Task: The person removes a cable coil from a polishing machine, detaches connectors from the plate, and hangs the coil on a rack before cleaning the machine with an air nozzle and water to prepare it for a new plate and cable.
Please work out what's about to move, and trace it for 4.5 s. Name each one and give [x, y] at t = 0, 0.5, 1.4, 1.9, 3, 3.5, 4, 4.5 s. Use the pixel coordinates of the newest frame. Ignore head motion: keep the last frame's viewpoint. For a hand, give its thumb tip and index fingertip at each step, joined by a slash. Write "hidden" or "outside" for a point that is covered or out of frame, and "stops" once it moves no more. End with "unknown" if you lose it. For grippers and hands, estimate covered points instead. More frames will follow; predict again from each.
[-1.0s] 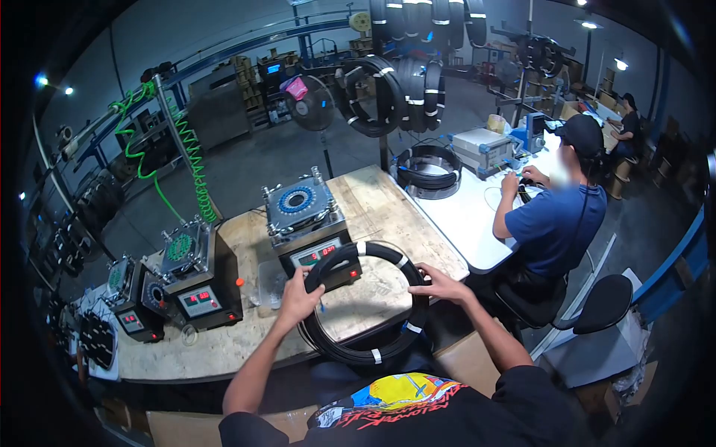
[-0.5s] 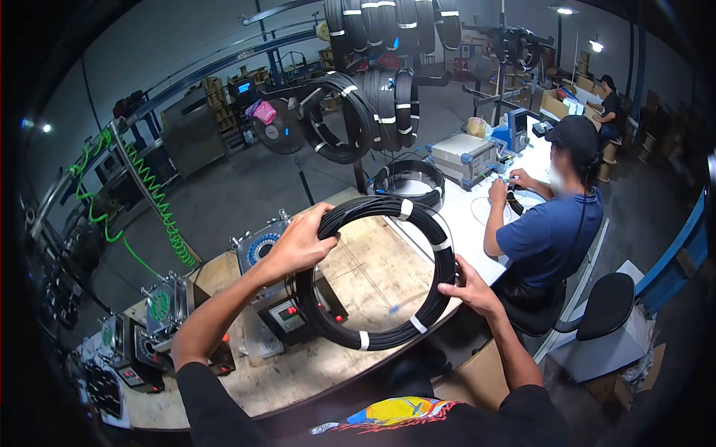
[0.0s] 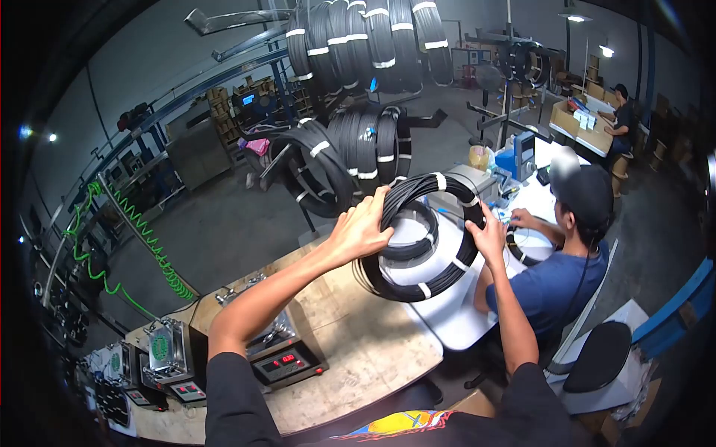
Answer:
black cable coil with white tape bands: [423, 237] [447, 142] [402, 135] [402, 139] [304, 173] hidden hidden hidden
left hand: [388, 227]/[385, 188] [425, 135]/[411, 107] [410, 148]/[399, 115] [421, 146]/[407, 115] [142, 331]/[148, 315] [94, 391]/[95, 381] unknown
right hand: [468, 224]/[477, 198] [468, 124]/[470, 104] [412, 127]/[413, 114] [413, 131]/[417, 114] [265, 247]/[260, 237] [131, 345]/[125, 343] [116, 374]/[110, 371] [110, 388]/[108, 388]

